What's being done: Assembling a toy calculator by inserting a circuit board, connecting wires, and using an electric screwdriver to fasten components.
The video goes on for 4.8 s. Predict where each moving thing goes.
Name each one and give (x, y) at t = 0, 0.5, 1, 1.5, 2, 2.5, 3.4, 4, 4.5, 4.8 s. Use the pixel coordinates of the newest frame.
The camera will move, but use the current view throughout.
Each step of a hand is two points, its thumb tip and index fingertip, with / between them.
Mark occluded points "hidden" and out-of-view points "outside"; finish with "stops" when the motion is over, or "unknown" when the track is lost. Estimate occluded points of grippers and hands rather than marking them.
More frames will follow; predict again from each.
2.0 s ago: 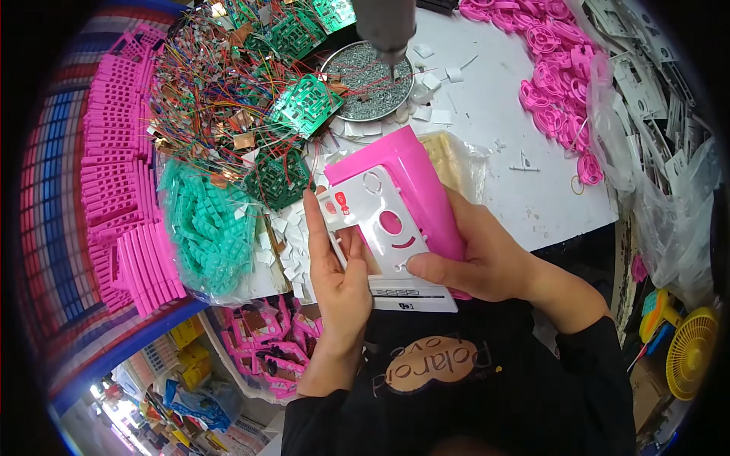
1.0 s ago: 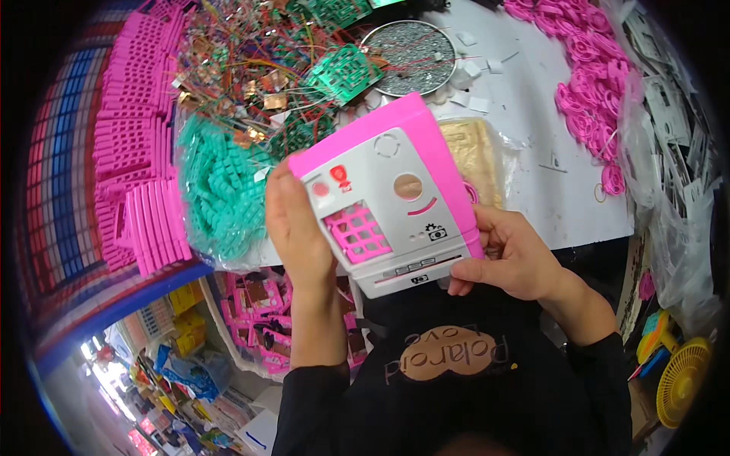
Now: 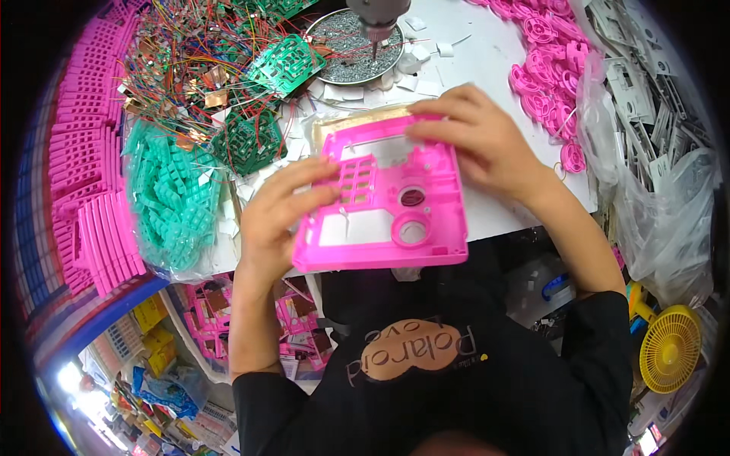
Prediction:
pink plastic toy casing: (383, 192) (380, 185) (382, 183) (383, 176) stops
white printed faceplate: (379, 194) (378, 185) (379, 182) (381, 174) stops
left hand: (329, 216)/(333, 186) (320, 232)/(348, 203) (321, 222)/(340, 201) (379, 239)/(392, 202) (378, 235)/(394, 202) (379, 230)/(395, 199) (365, 222)/(378, 193) (371, 193)/(369, 167) (361, 181)/(358, 158) (351, 181)/(352, 157)
right hand: (446, 146)/(413, 133) (425, 175)/(398, 134) (429, 173)/(407, 135) (431, 164)/(412, 124) (513, 72)/(511, 59) (495, 67)/(495, 56) (497, 204)/(493, 178) (646, 373)/(652, 374) (639, 357)/(645, 358) (651, 371)/(652, 374)

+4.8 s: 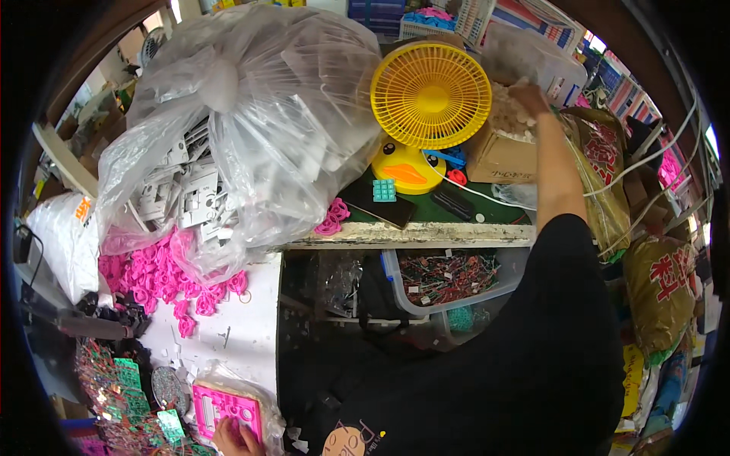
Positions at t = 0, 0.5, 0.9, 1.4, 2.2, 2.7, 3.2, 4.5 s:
handful of white plastic gears: (516, 103) (468, 90) (399, 80) (259, 89) (207, 349) stops
left hand: (240, 423)/(228, 416) (246, 420)/(235, 413) (245, 420)/(234, 413) (245, 419)/(233, 412) (249, 422)/(236, 415) (248, 423)/(235, 415) (252, 415)/(246, 415) (245, 427)/(223, 412)
right hand: (514, 91)/(520, 87) (517, 81)/(520, 79) (520, 73)/(523, 75) (239, 108)/(233, 104) (208, 359)/(188, 357) (256, 361)/(244, 358) (234, 410)/(226, 410) (236, 397)/(233, 391)

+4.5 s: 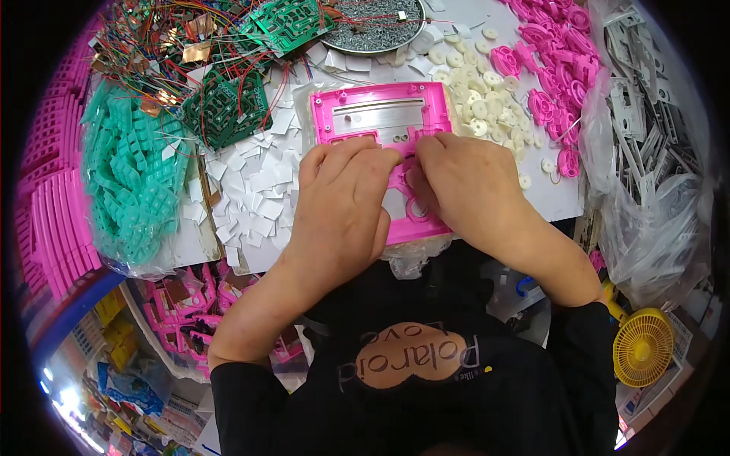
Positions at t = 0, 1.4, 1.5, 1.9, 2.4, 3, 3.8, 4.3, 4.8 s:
left hand: (367, 199)/(396, 160) (388, 194)/(397, 177) (386, 193)/(395, 178) (387, 189)/(395, 180) (385, 189)/(394, 181) (380, 193)/(392, 176) (382, 222)/(398, 190) (376, 207)/(406, 184) (354, 14)/(349, 8)
right hand: (423, 173)/(429, 163) (425, 168)/(440, 166) (423, 169)/(436, 166) (421, 166)/(435, 160) (428, 165)/(433, 160) (422, 169)/(419, 160) (427, 176)/(428, 167) (420, 159)/(422, 140) unknown

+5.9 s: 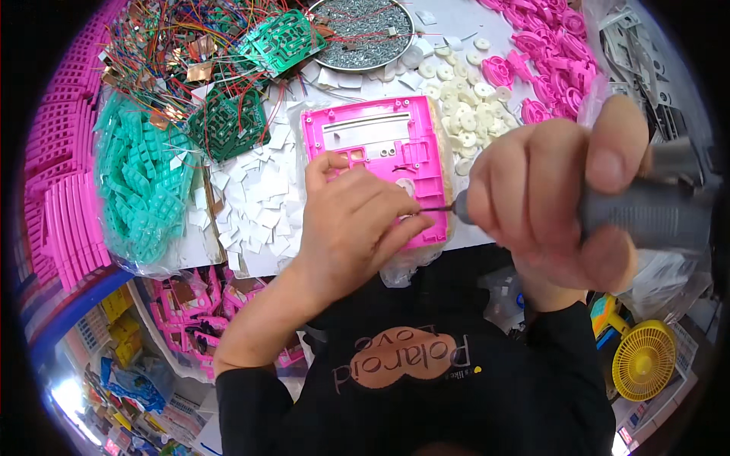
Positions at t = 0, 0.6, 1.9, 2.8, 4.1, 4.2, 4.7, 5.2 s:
gray electric screwdriver: (622, 213) (582, 185) (591, 37) outside stops
teal rubber keypad: hidden hidden hidden hidden (144, 191) (199, 216) (358, 240) (340, 180)
left hand: (418, 217)/(406, 208) (407, 230)/(398, 180) (181, 145)/(160, 132) (178, 249)/(126, 262) (187, 223)/(146, 211) (239, 211)/(206, 180) (338, 251)/(333, 202) (293, 226)/(284, 192)
right hand: (611, 273)/(609, 155) (464, 198)/(477, 138) (551, 22)/outside unknown

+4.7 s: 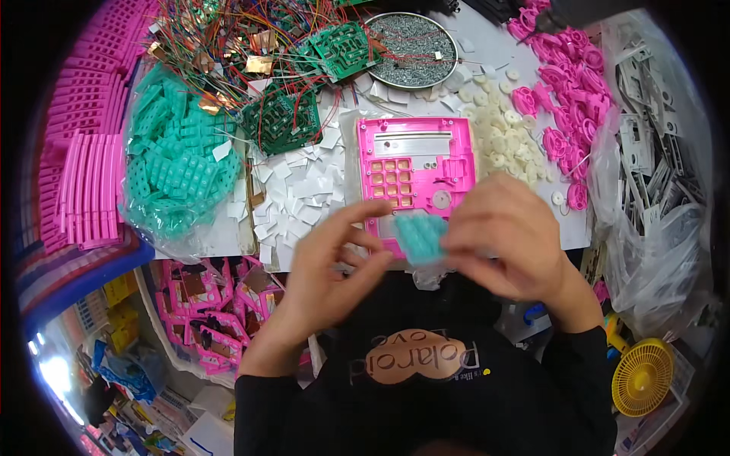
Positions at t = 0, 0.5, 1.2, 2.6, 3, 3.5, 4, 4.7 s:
teal rubber keypad: (421, 236) (392, 185) (388, 192) stops
green and brown wired circuit board: (282, 121) (282, 121) (275, 105) (285, 136) (277, 164) (279, 157) (216, 181) (237, 215)
left hand: (380, 251)/(381, 205) (334, 225)/(330, 192) (275, 147)/(246, 130) (282, 173)/(261, 140) (282, 179)/(286, 137) (269, 169)/(290, 132) (211, 204)/(207, 151) (239, 242)/(241, 170)
right hand: (443, 255)/(448, 237) (408, 173)/(410, 158) (290, 139)/(289, 112) (321, 142)/(328, 132) (371, 145)/(344, 113) (412, 71)/(390, 80) (332, 194)/(313, 263) (406, 186)/(365, 213)

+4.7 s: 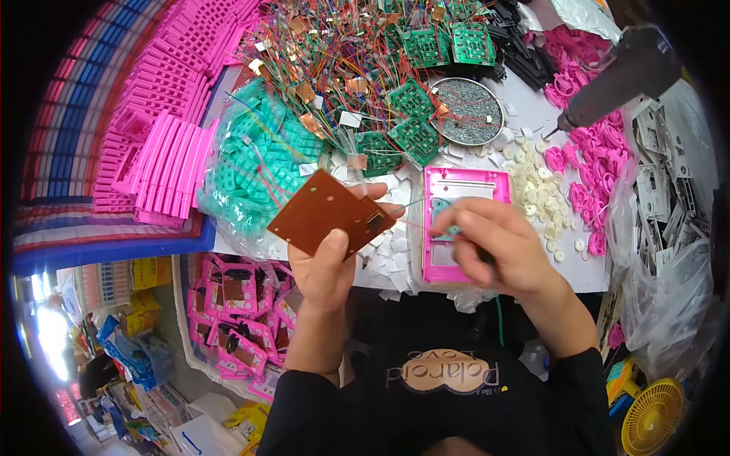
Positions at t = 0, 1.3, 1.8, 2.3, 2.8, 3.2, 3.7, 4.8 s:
green and brown wired circuit board: (331, 218) (465, 233) (457, 223) (459, 220) (461, 221) (462, 220) (456, 220) (452, 218)
left hand: (336, 235)/(346, 183) (439, 314)/(432, 251) (439, 325)/(443, 261) (442, 325)/(456, 269) (452, 312)/(466, 263) (450, 313)/(465, 266) (436, 323)/(456, 278) (433, 286)/(445, 239)
right hand: (465, 213)/(431, 232) (472, 226)/(463, 212) (459, 209)/(456, 192) (466, 206)/(461, 195) (463, 208)/(457, 195) (462, 208)/(460, 196) (460, 206)/(455, 188) (464, 270)/(458, 229)

